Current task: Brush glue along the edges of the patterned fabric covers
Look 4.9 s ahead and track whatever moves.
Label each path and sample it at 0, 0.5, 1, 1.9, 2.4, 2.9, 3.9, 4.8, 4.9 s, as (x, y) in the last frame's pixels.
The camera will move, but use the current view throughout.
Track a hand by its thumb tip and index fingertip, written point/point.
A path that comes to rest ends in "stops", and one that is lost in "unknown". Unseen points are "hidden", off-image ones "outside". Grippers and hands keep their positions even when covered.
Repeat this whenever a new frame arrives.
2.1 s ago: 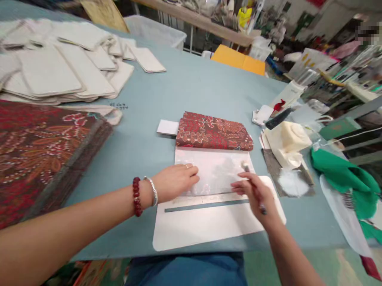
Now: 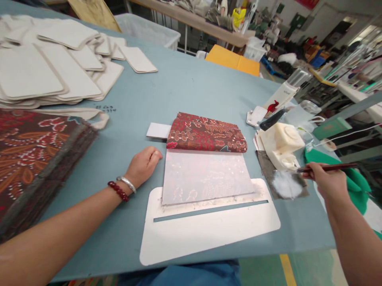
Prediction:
glue brush with red-brown handle: (308, 178) (321, 171) (326, 187) (207, 214) (282, 193) (213, 183) (287, 192) (277, 196) (241, 202)
red patterned fabric cover: (207, 176) (207, 176) (207, 176) (207, 176) (207, 176) (207, 175) (207, 133) stops
left hand: (159, 153)/(161, 158) (162, 153)/(160, 161) (166, 188)/(180, 181) (160, 191)/(181, 181) (178, 190)/(186, 187) (183, 181)/(183, 184) (172, 121)/(170, 122) (160, 190)/(183, 180) (160, 190)/(183, 179)

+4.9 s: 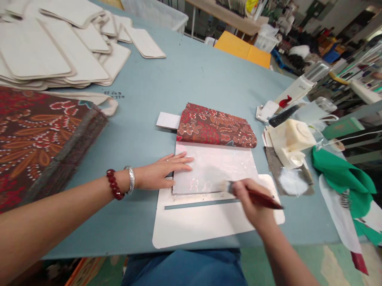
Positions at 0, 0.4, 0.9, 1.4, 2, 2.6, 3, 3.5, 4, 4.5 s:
glue brush with red-brown handle: (252, 195) (283, 193) (224, 182) (219, 177) (327, 181) (334, 171) (318, 182) (231, 196) (291, 194) (282, 192)
red patterned fabric cover: (215, 168) (215, 168) (216, 168) (216, 166) (216, 128) stops
left hand: (169, 180)/(191, 171) (169, 180)/(191, 172) (194, 176)/(192, 180) (190, 177)/(194, 175) (182, 111)/(182, 111) (166, 143)/(168, 148) (171, 146)/(171, 146) (171, 179)/(189, 169) stops
right hand: (237, 188)/(235, 196) (268, 185)/(266, 191) (214, 184)/(214, 181) (219, 182)/(214, 180) (325, 173)/(315, 172) (318, 163)/(318, 166) (313, 178)/(312, 178) (220, 186)/(214, 195) (278, 185)/(274, 190) (266, 185)/(264, 190)

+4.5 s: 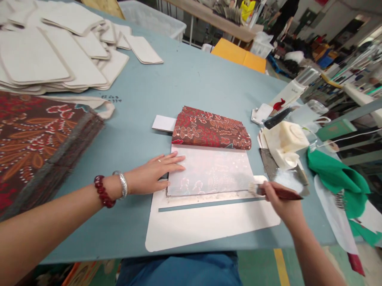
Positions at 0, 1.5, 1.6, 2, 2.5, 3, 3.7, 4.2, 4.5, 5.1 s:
glue brush with red-brown handle: (276, 192) (292, 188) (299, 186) (195, 194) (258, 189) (288, 192) (220, 175) (287, 183) (298, 191) (259, 193)
red patterned fabric cover: (210, 171) hidden (212, 129) (212, 129) (212, 129) (212, 129) (212, 129) (212, 129) hidden hidden
red patterned fabric cover: hidden (211, 170) (211, 170) (211, 170) (211, 170) (211, 170) (212, 165) (216, 139) (212, 130) (212, 130)
right hand: (261, 185)/(259, 191) (284, 181)/(285, 170) (297, 181)/(290, 175) (185, 190)/(185, 196) (243, 185)/(242, 192) (272, 185)/(270, 184) (215, 184)/(209, 178) (274, 182)/(276, 175) (285, 180)/(282, 180) (246, 187)/(244, 191)

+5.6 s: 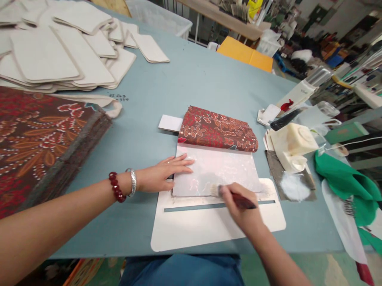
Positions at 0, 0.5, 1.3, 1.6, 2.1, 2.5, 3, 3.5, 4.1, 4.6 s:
glue brush with red-brown handle: (234, 197) (233, 187) (262, 177) (285, 188) (220, 192) (284, 194) (266, 195) (228, 193) (242, 187) (222, 176)
red patterned fabric cover: (216, 172) (217, 171) (217, 168) (223, 131) (217, 130) stops
left hand: (167, 182)/(192, 173) (198, 180)/(196, 184) (179, 177)/(185, 178) (190, 120)/(189, 122) (172, 182)/(193, 174) (169, 182)/(193, 174) (168, 184)/(192, 174) (168, 184)/(193, 173) (197, 179)/(196, 183) (199, 185)/(200, 179)
right hand: (224, 191)/(222, 199) (226, 185)/(222, 183) (254, 191)/(249, 179) (270, 185)/(273, 182) (211, 184)/(209, 194) (264, 187)/(261, 194) (253, 188)/(250, 196) (220, 187)/(219, 197) (234, 183)/(230, 179) (225, 187)/(216, 178)

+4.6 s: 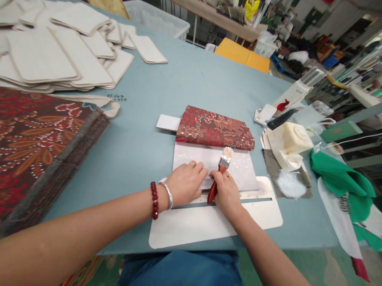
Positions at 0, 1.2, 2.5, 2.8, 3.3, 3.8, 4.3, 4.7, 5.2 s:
glue brush with red-brown handle: (220, 175) (222, 194) (262, 187) (283, 185) (218, 175) (262, 178) (335, 173) (318, 161) (310, 170)
red patterned fabric cover: (214, 166) (214, 129) (214, 129) (214, 129) (214, 129) (214, 129) hidden hidden hidden
red patterned fabric cover: hidden (214, 170) (214, 170) (214, 170) (213, 168) (215, 164) (215, 129) stops
left hand: (197, 183)/(198, 178) (166, 182)/(190, 174) (165, 183)/(189, 174) (187, 181)/(192, 180) (193, 175)/(192, 176) (185, 157)/(182, 160) (182, 114)/(181, 115) (164, 146)/(167, 151) (167, 144)/(168, 148)
right hand: (223, 185)/(214, 177) (213, 189)/(212, 197) (248, 180)/(246, 188) (268, 179)/(266, 167) (213, 183)/(208, 176) (258, 184)/(257, 175) (334, 163)/(320, 168) (308, 156)/(308, 159) (302, 172)/(303, 166)

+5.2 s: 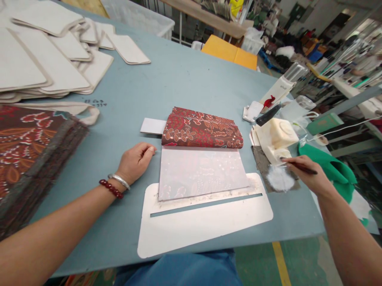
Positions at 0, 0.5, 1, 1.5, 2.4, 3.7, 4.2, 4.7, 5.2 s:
glue brush with red-brown handle: (297, 164) (310, 175) (293, 174) (271, 182) (197, 209) (206, 180) (248, 171) (280, 181) (202, 199)
red patterned fabric cover: (202, 172) (202, 172) (202, 172) (202, 172) (202, 172) (203, 170) (204, 168) (202, 131) (202, 131)
left hand: (154, 150)/(155, 153) (154, 151)/(155, 150) (155, 152)/(155, 150) (164, 166)/(167, 163) (157, 188)/(179, 178) (180, 178)/(179, 180) (166, 173)/(167, 177) (160, 120)/(160, 119) (154, 186)/(179, 176)
right hand: (289, 167)/(290, 161) (296, 171)/(296, 168) (286, 170)/(289, 175) unknown

